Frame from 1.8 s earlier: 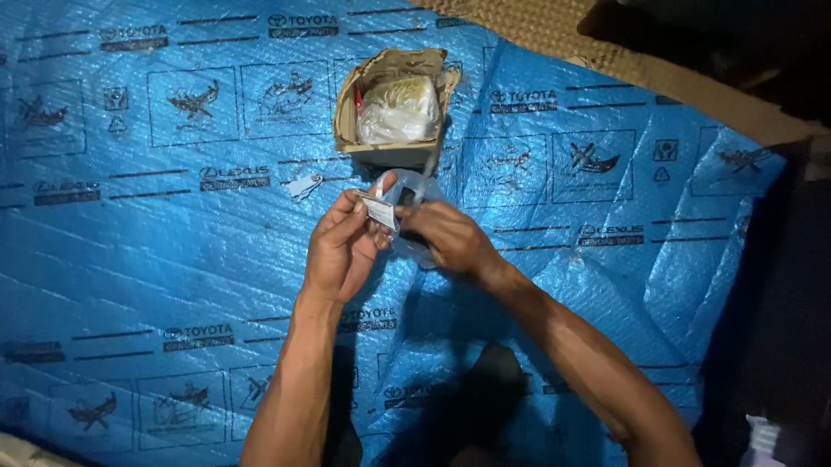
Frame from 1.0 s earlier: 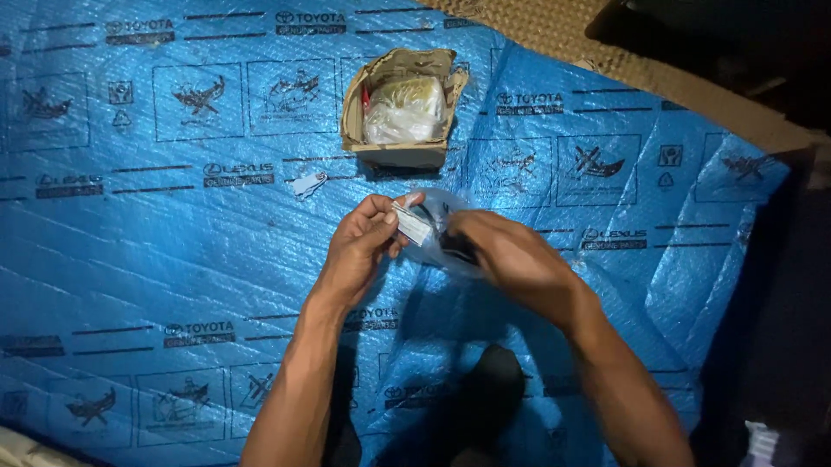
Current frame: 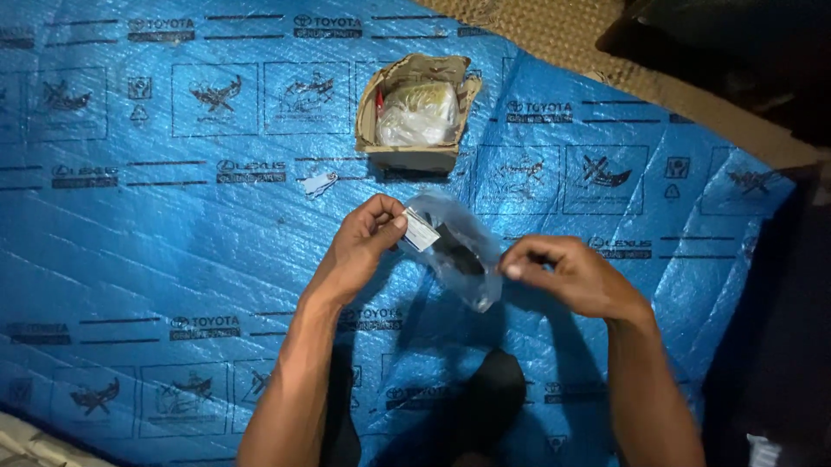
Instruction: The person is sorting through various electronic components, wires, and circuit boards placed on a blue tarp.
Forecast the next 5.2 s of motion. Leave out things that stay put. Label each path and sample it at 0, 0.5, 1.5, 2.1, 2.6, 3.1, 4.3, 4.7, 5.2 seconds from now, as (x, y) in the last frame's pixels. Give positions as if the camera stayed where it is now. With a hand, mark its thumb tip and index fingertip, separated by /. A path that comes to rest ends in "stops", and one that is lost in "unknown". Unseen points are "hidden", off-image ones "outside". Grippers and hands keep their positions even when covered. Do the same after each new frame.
white paper label with blue stripe: (419, 230) (424, 224) (314, 184) (330, 196) stops
clear plastic bag with black part: (454, 250) (449, 240) (435, 274) (435, 274) (464, 253) (487, 205) (735, 49) (712, 62) (724, 45)
left hand: (405, 221)/(406, 225) (408, 215)/(411, 217) (298, 179)/(294, 175) (324, 211)/(318, 185) (455, 257)/(452, 256) (458, 249)/(429, 169) (487, 208)/(477, 183) (491, 201)/(481, 178) (488, 205)/(482, 187)
right hand: (510, 271)/(502, 273) (471, 320)/(457, 312) (530, 226)/(524, 229) (500, 261)/(501, 244) (453, 266)/(454, 241) (494, 208)/(483, 199) (695, 88)/(736, 64) (688, 70)/(695, 60) (714, 64)/(732, 36)

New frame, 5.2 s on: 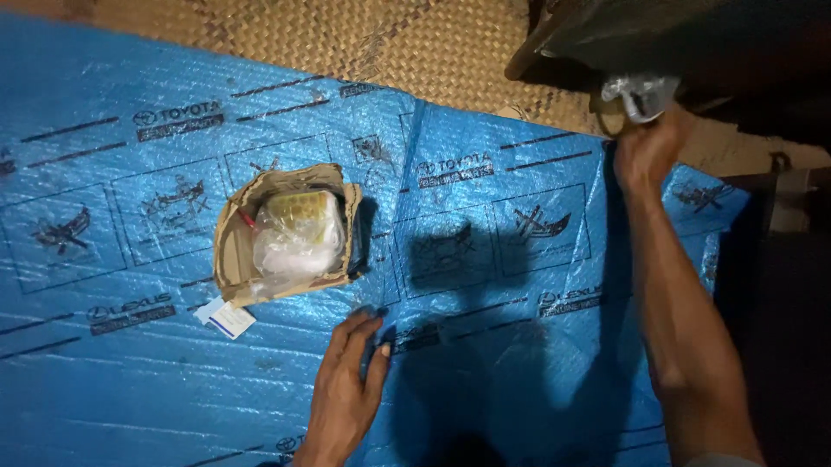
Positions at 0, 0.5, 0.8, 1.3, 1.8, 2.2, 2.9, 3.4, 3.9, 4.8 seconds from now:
white paper label with blue stripe: (232, 319) (232, 319) (232, 319) (219, 312) (224, 309) (201, 311) (221, 299) (224, 275) (125, 321) hidden
small white tag: (209, 310) (209, 310) (209, 310) hidden hidden hidden (174, 303) (173, 278) (34, 340) hidden
thin black strip: hidden hidden hidden (432, 258) (414, 298) (389, 272) (371, 227) hidden hidden hidden
small torn cardboard box: (288, 233) (288, 233) (288, 233) (288, 233) (288, 233) (288, 233) (290, 232) (298, 225) (192, 250) hidden
left hand: (383, 349)/(377, 321) (383, 351)/(376, 322) (314, 343)/(321, 333) (230, 335)/(157, 300) (215, 327)/(198, 323) (182, 323)/(187, 318) (184, 305)/(183, 296) (176, 273)/(180, 267) outside/(13, 313) unknown
right hand: (631, 118)/(646, 88) (594, 93)/(621, 94) (630, 144)/(633, 122) (386, 302)/(389, 296) (357, 346)/(357, 337) (346, 297)/(352, 279) (334, 242)/(349, 244) (340, 232)/(352, 245) (271, 276)/(276, 282) unknown

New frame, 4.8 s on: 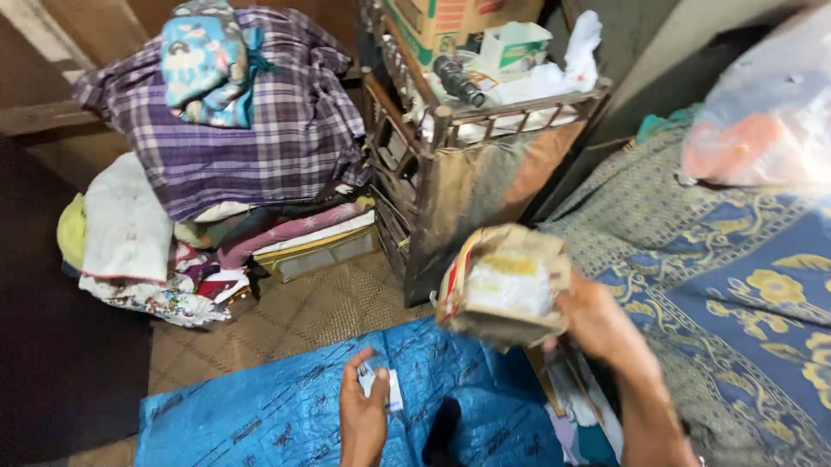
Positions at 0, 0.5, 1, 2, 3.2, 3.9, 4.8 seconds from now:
white paper label with blue stripe: (390, 389) (484, 316) (526, 289) (569, 271) (572, 347) (466, 383) (292, 436)
small white tag: (366, 376) (458, 287) (501, 252) (548, 231) (561, 302) (445, 341) (250, 453)
thin black strip: hidden hidden hidden hidden (650, 237) (478, 325) (318, 411)
small torn cardboard box: (504, 285) (699, 179) (756, 24) (669, 89) (804, 63) (804, 63) hidden
left hand: (386, 372)/(376, 351) (488, 284)/(481, 257) (544, 249)/(542, 226) (588, 231)/(582, 205) (596, 313)/(589, 299) (478, 347)/(473, 339) outside/(230, 430)
right hand: (556, 296)/(537, 283) (822, 186)/(790, 182) outside (740, 87)/(714, 57) (673, 212)/(648, 229) (497, 319)/(478, 312) (309, 426)/(319, 429)

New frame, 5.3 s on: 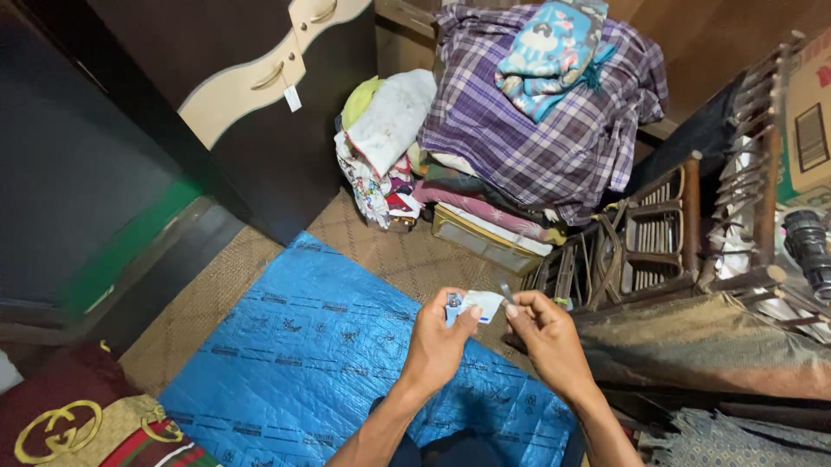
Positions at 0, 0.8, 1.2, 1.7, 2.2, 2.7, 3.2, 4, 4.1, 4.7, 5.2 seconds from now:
white paper label with blue stripe: (480, 307) (454, 251) (433, 242) (380, 247) (326, 233) (486, 180) (486, 180) (486, 180) (486, 180) hidden hidden
small white tag: (453, 305) (437, 254) (416, 247) (368, 250) (314, 236) (310, 203) (310, 203) (310, 203) hidden hidden hidden
thin black strip: (506, 293) (464, 240) (450, 241) (400, 247) (318, 221) (307, 221) hidden hidden hidden hidden hidden
black flashlight: (810, 249) (810, 249) (810, 249) (810, 249) (810, 249) (810, 249) (810, 249) (810, 249) (810, 249) outside outside
left hand: (479, 310)/(473, 302) (451, 247)/(457, 246) (430, 239)/(432, 238) (379, 244)/(379, 246) (323, 232)/(318, 233) (302, 247)/(290, 242) (394, 216)/(383, 202) (696, 186)/(707, 136) (732, 175)/(754, 116) (814, 131)/outside outside
right hand: (511, 310)/(508, 310) (465, 247)/(461, 245) (456, 243)/(450, 232) (454, 268)/(452, 266) (384, 229)/(382, 229) (413, 252)/(413, 251) (440, 214)/(441, 206) (765, 226)/(793, 210) (808, 193)/outside outside outside

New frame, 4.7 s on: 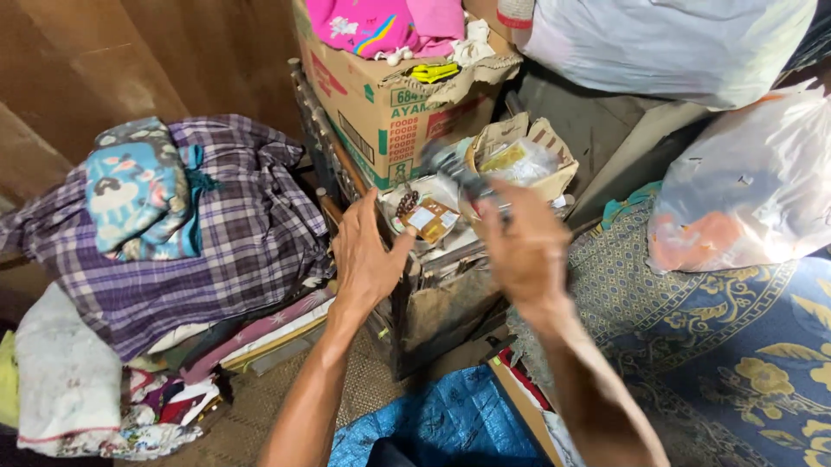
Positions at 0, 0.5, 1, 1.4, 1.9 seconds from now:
black flashlight: (465, 179) (542, 130) (525, 156) stops
round plastic container with small items: (425, 215) (442, 183) (436, 195) (435, 193) (540, 290)
left hand: (410, 233)/(369, 190) (461, 226)/(408, 154) (443, 239)/(410, 154) (441, 222)/(398, 153) (522, 352)/(518, 228)
right hand: (484, 200)/(492, 185) (557, 137)/(566, 118) (548, 165)/(561, 123) (567, 198)/(576, 168) (518, 345)/(555, 288)

